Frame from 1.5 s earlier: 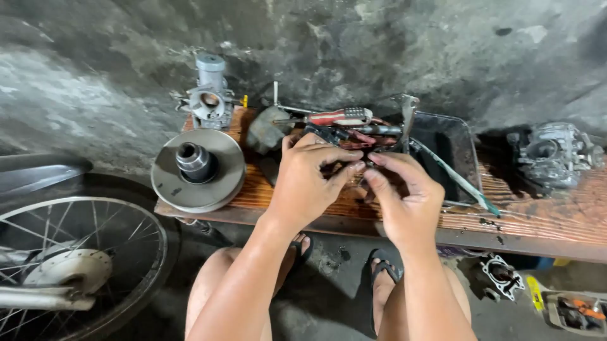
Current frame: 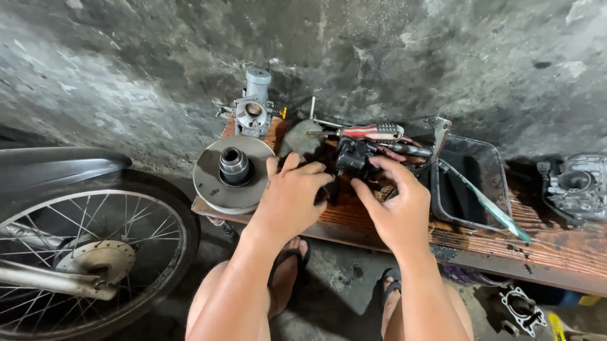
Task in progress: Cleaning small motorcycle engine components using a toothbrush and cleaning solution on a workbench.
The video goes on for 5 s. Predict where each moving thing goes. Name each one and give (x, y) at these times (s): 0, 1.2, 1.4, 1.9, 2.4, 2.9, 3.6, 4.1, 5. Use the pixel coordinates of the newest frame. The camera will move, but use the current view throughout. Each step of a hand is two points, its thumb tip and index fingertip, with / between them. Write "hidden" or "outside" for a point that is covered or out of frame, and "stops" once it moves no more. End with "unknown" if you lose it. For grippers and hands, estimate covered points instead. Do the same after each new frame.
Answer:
worn brown brake pad: hidden hidden hidden (306, 188) (305, 195) (311, 207) (317, 204) (329, 177) (346, 146)
left hand: (322, 202)/(327, 183) (330, 214)/(331, 203) (326, 220)/(330, 196) (310, 207)/(308, 173) (306, 216)/(301, 174) (292, 223)/(316, 188) (326, 217)/(320, 195) (330, 164)/(331, 157) (357, 140)/(350, 127)
right hand: (355, 180)/(372, 160) (392, 172)/(403, 157) (388, 183)/(389, 173) (329, 202)/(343, 182) (323, 206)/(344, 194) (319, 233)/(328, 222) (332, 262)/(330, 244) (331, 277)/(328, 265) (508, 207)/(512, 199)

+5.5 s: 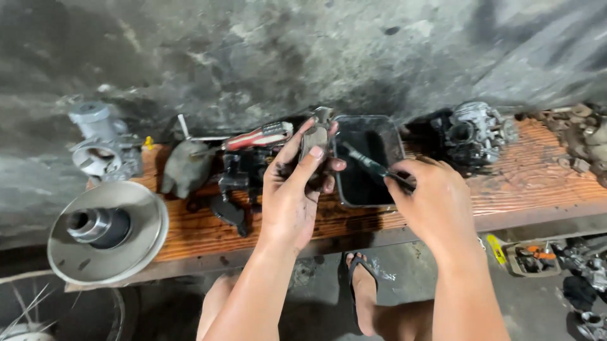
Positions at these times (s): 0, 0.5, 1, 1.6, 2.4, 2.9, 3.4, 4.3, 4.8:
worn brown brake pad: (316, 140) (349, 143) (363, 139) (360, 150) (368, 155) (367, 159) (368, 157) (361, 154) (360, 151)
green and white toothbrush: (377, 169) (410, 165) (417, 158) (447, 159) (444, 154) (434, 159) (431, 161) (440, 161) (442, 157)
left hand: (316, 150)/(315, 122) (355, 156)/(344, 128) (361, 162)/(361, 124) (355, 183)/(356, 136) (364, 188)/(367, 140) (362, 188)/(368, 143) (359, 187)/(365, 138) (355, 185)/(358, 136) (355, 183)/(356, 135)
right hand: (391, 180)/(393, 171) (402, 178)/(416, 164) (414, 156)/(413, 148) (485, 163)/(472, 160) (481, 158)/(464, 153) (473, 159)/(454, 155) (469, 160)/(454, 157) (479, 161)/(461, 158) (478, 158)/(463, 154)

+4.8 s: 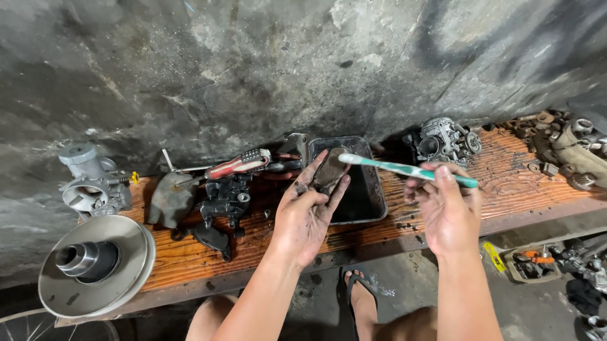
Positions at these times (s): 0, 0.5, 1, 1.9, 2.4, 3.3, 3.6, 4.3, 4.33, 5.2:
worn brown brake pad: (330, 170) (332, 171) (336, 169) (331, 168) (330, 167) (339, 169) (338, 179) (293, 185) (285, 185) (168, 183)
green and white toothbrush: (408, 170) (409, 165) (389, 179) (392, 180) (396, 180) (415, 172) (387, 183) (355, 202) stops
left hand: (327, 200)/(326, 155) (329, 201)/(329, 154) (330, 201)/(331, 154) (291, 166)/(322, 149) (290, 163)/(323, 149) (327, 183)/(320, 146) (340, 182)/(346, 170) (313, 177)/(312, 160) (304, 176)/(302, 158) (168, 175)/(179, 168)
right hand: (439, 170)/(426, 167) (442, 164)/(427, 162) (422, 172)/(407, 172) (423, 175)/(411, 176) (428, 175)/(419, 176) (438, 165)/(433, 170) (396, 175)/(390, 176) (392, 167)/(408, 147) (386, 167)/(399, 146) (266, 188)/(268, 187)

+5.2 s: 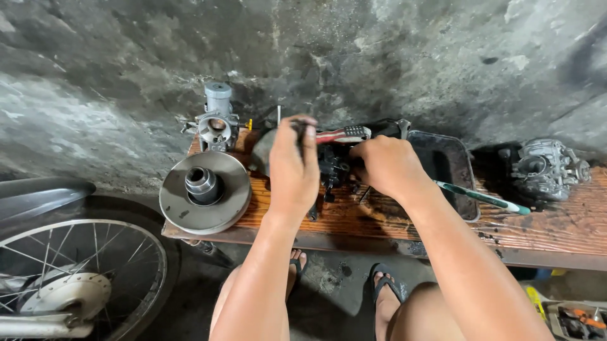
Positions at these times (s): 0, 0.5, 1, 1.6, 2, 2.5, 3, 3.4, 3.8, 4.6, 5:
black brake caliper: (331, 168) (325, 163) (317, 166) (323, 157) (325, 157) (329, 160) (316, 166) stops
worn brown brake pad: (301, 135) (313, 144) (294, 149) (293, 147) (297, 149) (320, 151) (345, 153) (386, 167) (395, 157) (406, 149) (402, 145)
red wire brush with black grip: hidden hidden (373, 153) (381, 143) (378, 138) (411, 144) (456, 142) (435, 167) (442, 161) (429, 163) (425, 161)
left hand: (305, 128)/(313, 125) (341, 176)/(321, 148) (329, 173)/(304, 157) (333, 171)/(301, 152) (336, 174)/(304, 153) (343, 177)/(313, 154) (345, 149)/(353, 147) (389, 158)/(395, 158) (398, 159)/(403, 138) (395, 169)/(408, 127) (391, 166)/(402, 124)
right hand: (360, 167)/(360, 167) (359, 167)/(363, 170) (379, 157)/(373, 155) (379, 147)/(375, 141) (402, 147)/(401, 141) (441, 158)/(432, 149) (450, 181)/(448, 152) (447, 181)/(440, 172) (455, 171)/(447, 159) (425, 168)/(426, 164) (423, 165)/(424, 162)

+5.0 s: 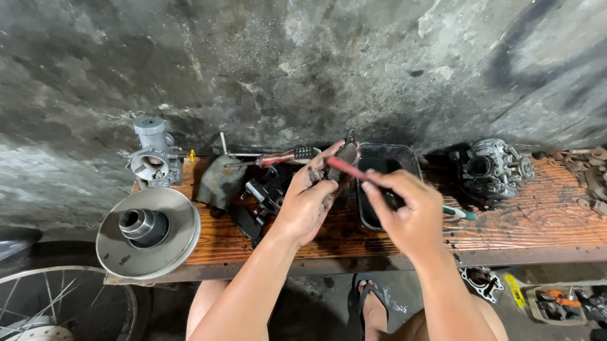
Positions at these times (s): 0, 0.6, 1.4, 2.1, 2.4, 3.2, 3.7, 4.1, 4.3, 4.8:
worn brown brake pad: (343, 163) (341, 166) (342, 172) (335, 177) stops
red wire brush with black grip: (365, 178) (360, 175) (381, 168) (370, 175) (373, 171) (364, 174) (371, 170) (373, 167) (372, 168) (361, 178)
left hand: (334, 185)/(341, 142) (336, 182)/(339, 143) (341, 183)/(340, 154) (343, 183)/(337, 149) (335, 183)/(325, 142) (334, 183)/(331, 141) stops
right hand: (364, 182)/(364, 180) (361, 181)/(361, 176) (390, 173)/(384, 166) (370, 175)/(368, 170) (371, 172)/(370, 167) (360, 177)/(359, 172) (368, 171)/(367, 166) (367, 171)/(367, 166) (367, 172)/(367, 167) (355, 179)/(355, 174)

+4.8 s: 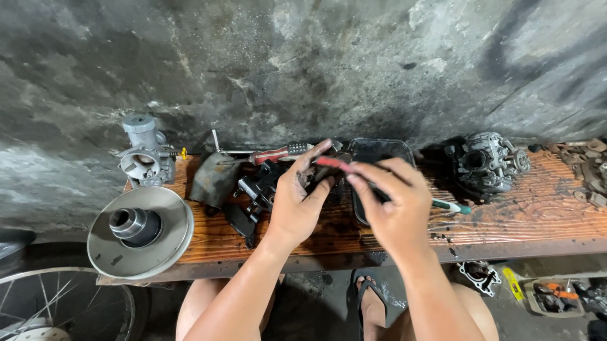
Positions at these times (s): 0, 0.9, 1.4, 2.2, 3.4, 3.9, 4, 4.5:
worn brown brake pad: (325, 171) (329, 167) (326, 162) (318, 156) (330, 163) (325, 161) (323, 160) (321, 158)
red wire brush with black grip: (354, 173) (365, 164) (342, 176) (337, 181) (356, 169) stops
left hand: (327, 177)/(325, 138) (324, 180)/(326, 142) (294, 160)/(314, 134) (265, 153)/(307, 129) (324, 174)/(318, 137) (323, 173)/(316, 136) (316, 170)/(309, 131) (314, 172)/(312, 134)
right hand: (348, 174)/(348, 169) (360, 167)/(359, 163) (342, 176)/(338, 172) (334, 181)/(334, 177) (350, 172)/(349, 168) (351, 171)/(354, 168) stops

